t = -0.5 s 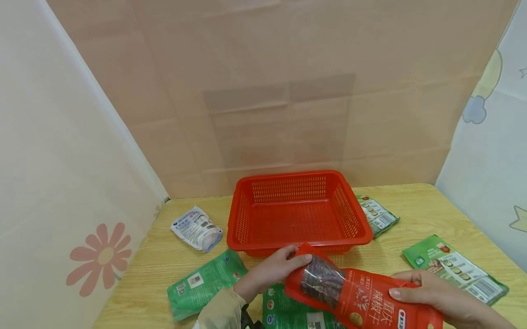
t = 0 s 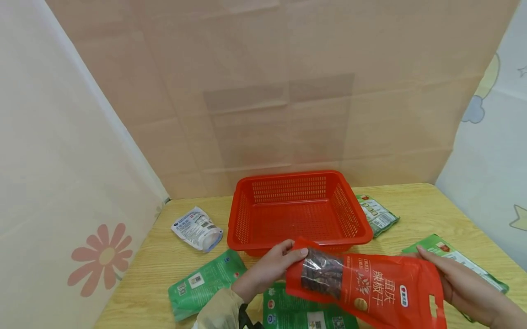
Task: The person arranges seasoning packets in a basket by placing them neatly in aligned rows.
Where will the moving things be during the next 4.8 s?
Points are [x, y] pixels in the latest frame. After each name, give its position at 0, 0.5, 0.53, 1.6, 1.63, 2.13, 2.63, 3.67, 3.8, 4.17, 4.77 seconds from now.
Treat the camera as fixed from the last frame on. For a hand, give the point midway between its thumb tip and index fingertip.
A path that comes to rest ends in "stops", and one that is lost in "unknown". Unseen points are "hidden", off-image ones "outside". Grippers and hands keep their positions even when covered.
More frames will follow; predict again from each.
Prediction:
red dried chili pouch: [365, 285] [361, 242] [361, 240] [360, 251] [360, 251] [351, 266] [336, 280] [328, 268] [328, 266] [331, 268] [367, 237]
left hand: [312, 253] [309, 239] [309, 239] [339, 270] [340, 270] [329, 254] [334, 246] [323, 233] [324, 232] [327, 232] [304, 235]

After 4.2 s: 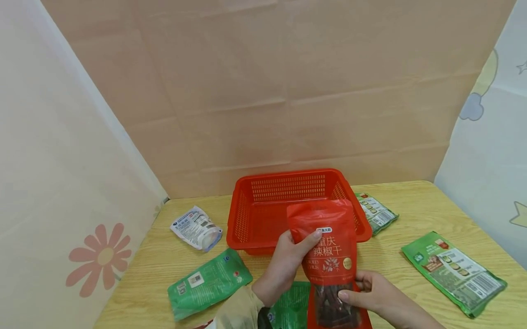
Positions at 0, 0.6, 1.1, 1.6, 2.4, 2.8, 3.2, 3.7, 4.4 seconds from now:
red dried chili pouch: [330, 266] [366, 235] [392, 192] [361, 164] [335, 184] [332, 187] stops
left hand: [327, 230] [303, 233] [280, 252] stops
right hand: [347, 287] [375, 253] [384, 207] [359, 181] [339, 196] [338, 200] [338, 202] [338, 205] [337, 200]

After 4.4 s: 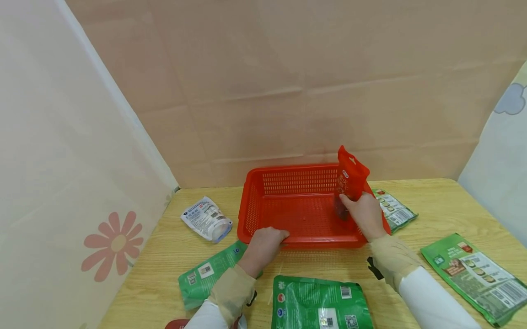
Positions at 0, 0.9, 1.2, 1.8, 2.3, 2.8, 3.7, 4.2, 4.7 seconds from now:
right hand: [353, 197] [351, 198] [351, 202] [373, 203] [350, 282] [347, 316] [339, 321] [342, 319] [346, 311]

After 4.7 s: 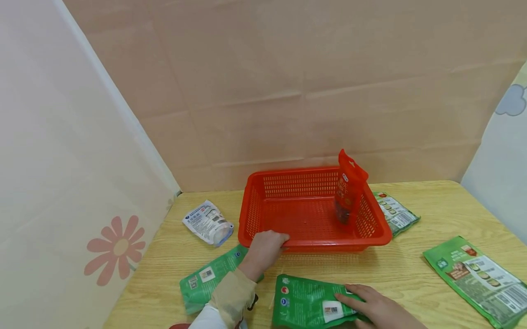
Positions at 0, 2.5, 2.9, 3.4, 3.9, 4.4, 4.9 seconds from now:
green lake salt pouch: [319, 303] [342, 249] [332, 254] [331, 259] [344, 274] [345, 275] [372, 247]
left hand: [289, 251] [321, 237] [319, 238] [321, 240] [337, 254] [337, 255] [309, 237]
right hand: [348, 315] [367, 278] [359, 283] [352, 285] [360, 282] [356, 281] [375, 255]

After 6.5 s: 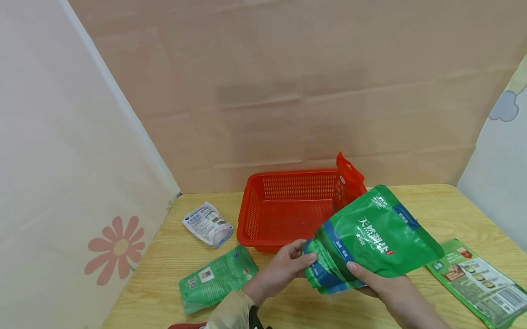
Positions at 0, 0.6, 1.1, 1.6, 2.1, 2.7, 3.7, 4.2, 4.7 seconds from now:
green lake salt pouch: [368, 242] [372, 232] [365, 204] [345, 184] [331, 186] [328, 193] [324, 200] stops
left hand: [325, 254] [292, 241] [270, 246] [273, 250] stops
right hand: [360, 255] [363, 246] [360, 212] [343, 190] [334, 197] [335, 205] [332, 211] [333, 214] [334, 216]

